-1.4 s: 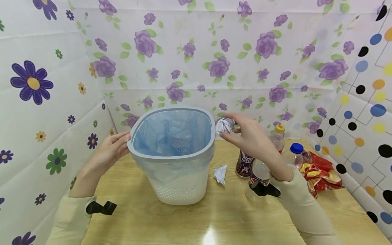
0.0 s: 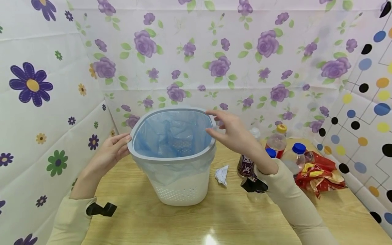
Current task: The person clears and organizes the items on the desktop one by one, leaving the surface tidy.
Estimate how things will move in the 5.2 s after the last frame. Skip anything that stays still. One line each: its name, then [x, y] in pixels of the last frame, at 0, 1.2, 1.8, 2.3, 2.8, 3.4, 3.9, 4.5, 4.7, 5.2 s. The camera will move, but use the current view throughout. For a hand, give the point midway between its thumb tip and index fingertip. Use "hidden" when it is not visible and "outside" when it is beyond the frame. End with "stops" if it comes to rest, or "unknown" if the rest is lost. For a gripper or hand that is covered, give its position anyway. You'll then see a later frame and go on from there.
crumpled white paper ball: [222, 175] [222, 175] [222, 175] [222, 175] [218, 178] [220, 184] [220, 182] [222, 174] [222, 172] [225, 162]
right hand: [203, 122] [217, 150] [217, 162] [215, 167] [215, 175] [218, 185] [217, 182] [217, 173] [217, 172] [218, 162]

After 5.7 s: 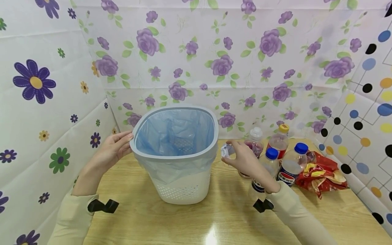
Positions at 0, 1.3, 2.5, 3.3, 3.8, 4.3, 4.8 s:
crumpled white paper ball: [227, 151] [231, 138] [230, 128] [220, 124] [210, 125] [201, 123] hidden
right hand: [221, 150] [224, 137] [223, 126] [212, 122] [203, 124] [194, 122] [190, 126]

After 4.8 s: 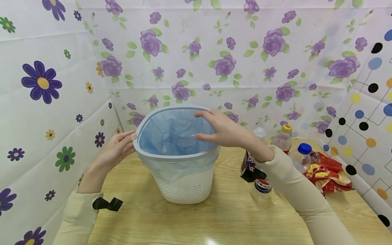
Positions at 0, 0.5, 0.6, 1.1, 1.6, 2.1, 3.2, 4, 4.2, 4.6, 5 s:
clear Pepsi bottle with blue cap: [264, 182] [264, 182] [264, 182] [264, 182] [264, 182] [267, 175] [263, 170] [259, 160] [257, 157] [256, 148] [255, 137]
right hand: [192, 125] [211, 127] [215, 127] [244, 124] [257, 133] [264, 149] [261, 158] [257, 148] [258, 146] [260, 138] [262, 128]

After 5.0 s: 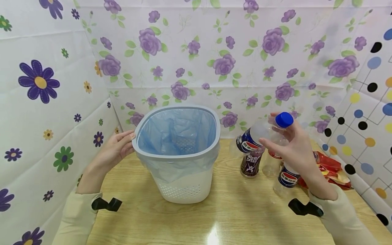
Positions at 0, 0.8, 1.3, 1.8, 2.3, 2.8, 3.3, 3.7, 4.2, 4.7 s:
clear Pepsi bottle with blue cap: [255, 137] [254, 113] [245, 100] [207, 132] [204, 149] stops
purple-labeled drink bottle with white cap: [252, 160] [252, 160] [252, 160] [252, 160] [252, 160] [252, 160] [252, 160] [253, 153] [253, 153] [251, 144]
right hand: [261, 127] [264, 103] [254, 91] [223, 106] [235, 108] [247, 114] [254, 125] [253, 136] [251, 142] [251, 133]

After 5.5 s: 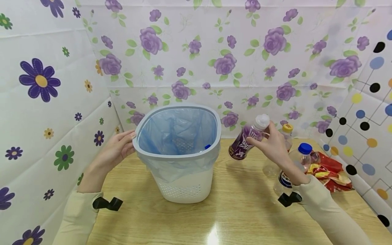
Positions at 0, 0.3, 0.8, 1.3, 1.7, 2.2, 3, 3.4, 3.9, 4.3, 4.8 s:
purple-labeled drink bottle with white cap: [247, 139] [248, 137] [252, 133] [256, 122] [254, 117] [253, 103] [232, 102] [222, 110] [203, 132] hidden hidden
right hand: [250, 129] [250, 127] [253, 124] [257, 113] [255, 108] [254, 95] [239, 95] [228, 103] [218, 113] [222, 115] [231, 118]

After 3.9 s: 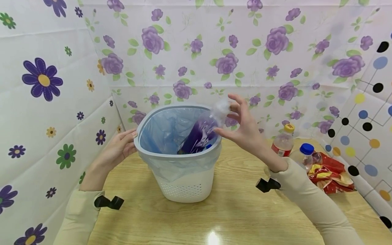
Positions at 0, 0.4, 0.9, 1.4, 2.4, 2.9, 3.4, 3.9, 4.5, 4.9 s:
clear Pepsi bottle with blue cap: [303, 158] [303, 158] [303, 158] [303, 158] [303, 158] [297, 171] [297, 169] [294, 165] [285, 153] [280, 142]
right hand: [219, 113] [223, 115] [232, 118] [251, 124] [295, 131] [292, 147] [289, 158] [287, 153] [282, 142] [278, 130]

